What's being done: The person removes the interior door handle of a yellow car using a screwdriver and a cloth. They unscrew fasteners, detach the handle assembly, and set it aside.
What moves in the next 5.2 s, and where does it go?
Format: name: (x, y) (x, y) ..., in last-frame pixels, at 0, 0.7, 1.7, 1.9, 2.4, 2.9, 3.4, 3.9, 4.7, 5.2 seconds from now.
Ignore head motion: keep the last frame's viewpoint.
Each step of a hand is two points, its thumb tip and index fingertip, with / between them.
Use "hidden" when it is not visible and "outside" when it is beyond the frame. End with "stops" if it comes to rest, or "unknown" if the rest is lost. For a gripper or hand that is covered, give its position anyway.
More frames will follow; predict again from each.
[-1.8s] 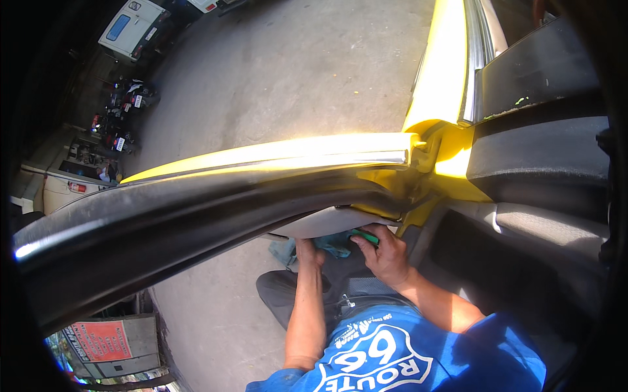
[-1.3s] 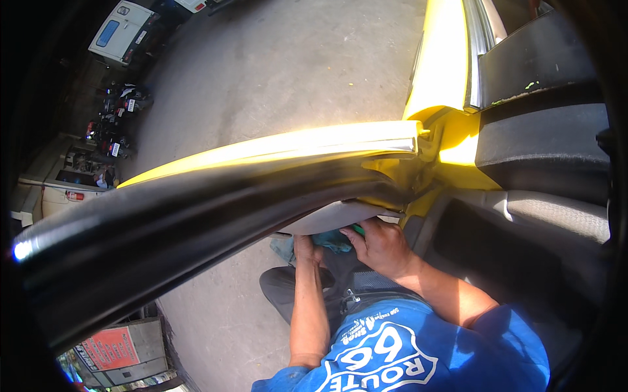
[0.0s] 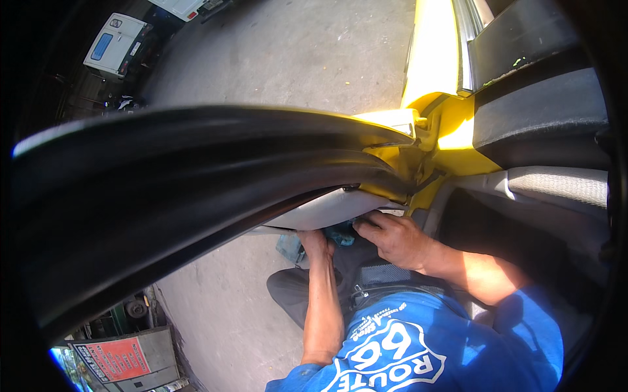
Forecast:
green-handled screwdriver: (357, 223) (372, 222) (372, 218) (370, 218) (364, 220) (363, 219) (361, 219) (363, 217) (359, 214) (357, 214)
right hand: (374, 237)/(356, 223) (375, 228)/(373, 214) (377, 223)/(372, 212) (373, 224)/(367, 211) (368, 231)/(363, 214) (369, 228)/(361, 213) (367, 226)/(361, 213) (368, 224)/(361, 210) (365, 222)/(361, 213) (363, 222)/(358, 213)

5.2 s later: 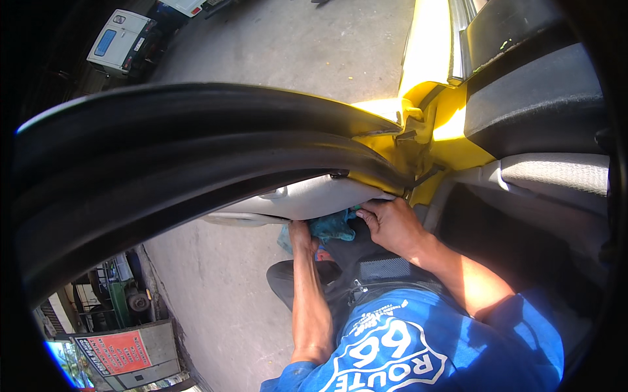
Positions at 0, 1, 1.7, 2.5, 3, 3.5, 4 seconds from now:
green-handled screwdriver: (356, 208) hidden (346, 208) (351, 222) (343, 204) (343, 222) (340, 194)
teal cloth: (332, 227) (337, 227) (341, 221) (346, 218) (352, 218) (354, 215) (361, 210)
grey window crank handle: hidden hidden (309, 206) (317, 198) (319, 192) (320, 191) (324, 182)
left hand: (299, 204)/(307, 200) (304, 210)/(303, 204) (319, 198)/(320, 194) (319, 193)/(321, 192) (322, 189)/(324, 188) (324, 187)/(324, 186) (328, 180)/(325, 183)
right hand: (361, 215)/(357, 206) (358, 216)/(356, 207) (353, 217)/(351, 206) (358, 242)/(350, 229) (354, 210)/(348, 202) (361, 236)/(352, 224) (363, 203)/(359, 192)

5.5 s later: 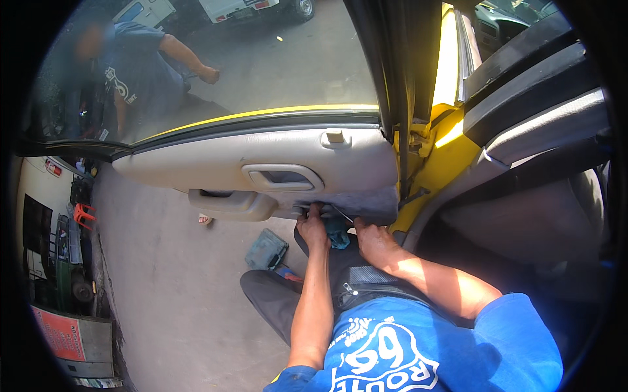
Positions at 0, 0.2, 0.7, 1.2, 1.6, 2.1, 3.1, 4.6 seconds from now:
green-handled screwdriver: (350, 220) (348, 221) (348, 211) (340, 207) (344, 208) (348, 212) (339, 210) (347, 236)
teal cloth: (337, 232) (336, 232) (337, 231) (335, 231) (337, 232) (330, 233) (330, 237) (326, 243)
grey window crank handle: (310, 208) (309, 208) (311, 206) (307, 207) (309, 207) (305, 210) (309, 212) (306, 236)
left hand: (316, 202)/(315, 200) (314, 203)/(312, 200) (315, 201)/(313, 198) (312, 200)/(312, 197) (314, 200)/(310, 196) (314, 207)/(310, 202) (312, 217)/(310, 209) (296, 234)/(299, 224)
right hand: (362, 236)/(361, 227) (361, 235)/(358, 225) (350, 219)/(361, 220) (357, 218)/(355, 217) (353, 223)/(359, 220) (357, 228)/(360, 224) (349, 222)/(349, 219) (358, 247)/(351, 238)

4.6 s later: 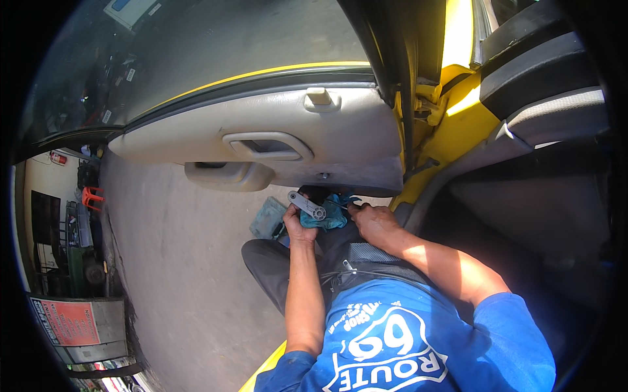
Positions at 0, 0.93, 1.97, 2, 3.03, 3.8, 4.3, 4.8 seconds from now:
green-handled screwdriver: (349, 207) (402, 192) hidden hidden hidden (356, 191) (351, 180) (340, 180)
teal cloth: (328, 213) (338, 226) hidden hidden (290, 235) (246, 265) (245, 275) (241, 272)
grey window crank handle: (307, 206) (391, 209) hidden hidden hidden hidden hidden hidden
left hand: (297, 203)/(299, 193) (389, 217)/(387, 207) (251, 223)/(253, 224) (251, 224)/(252, 226) (271, 207)/(268, 204) (235, 265)/(236, 266) (238, 277)/(240, 279) (240, 275)/(240, 275)
right hand: (360, 219)/(353, 208) (381, 225)/(392, 207) (402, 213)/(404, 203) (392, 212)/(390, 201) (368, 205)/(360, 194) (349, 193)/(351, 188) (343, 185)/(348, 178) (340, 186)/(342, 185)

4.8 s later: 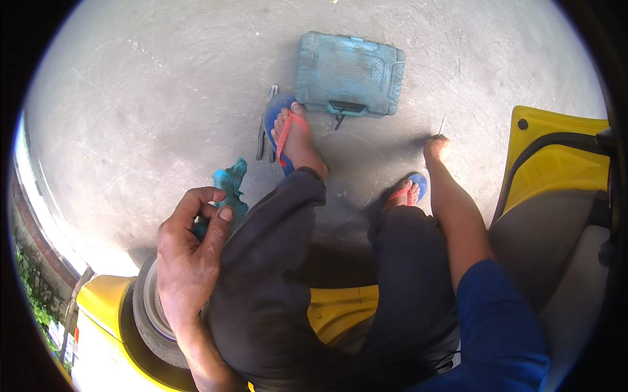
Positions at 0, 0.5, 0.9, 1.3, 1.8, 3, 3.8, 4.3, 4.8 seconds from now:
green-handled screwdriver: (439, 134) (433, 129) (429, 135) (447, 322) (448, 342) hidden hidden hidden hidden
teal cloth: (228, 194) (232, 199) (240, 204) (409, 390) (442, 335) hidden hidden hidden hidden
left hand: (226, 213)/(220, 200) (224, 214)/(220, 202) (239, 215)/(235, 203) (474, 384)/(450, 363) (426, 367)/(437, 341) (335, 292)/(247, 266) outside/(209, 386) unknown
right hand: (431, 139)/(431, 138) (428, 133)/(431, 132) (421, 137)/(423, 140) (429, 338)/(428, 323) (443, 341)/(442, 338) (435, 319)/(420, 305) (512, 343)/(517, 321) unknown

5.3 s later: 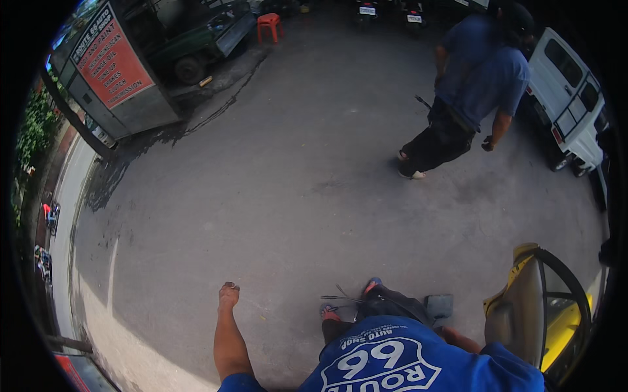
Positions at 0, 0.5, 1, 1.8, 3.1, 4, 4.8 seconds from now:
left hand: (237, 286)/(232, 286) (308, 246)/(307, 249) (406, 192)/(404, 195) (469, 172)/(465, 173) (536, 231)/(533, 229) (557, 350)/(555, 354) (507, 385)/(504, 388)
right hand: (429, 339)/(429, 335) (420, 292)/(421, 286) (416, 275)/(413, 278) (484, 234)/(478, 238) (528, 327)/(525, 334) (542, 380)/(540, 386) (546, 375)/(540, 381)

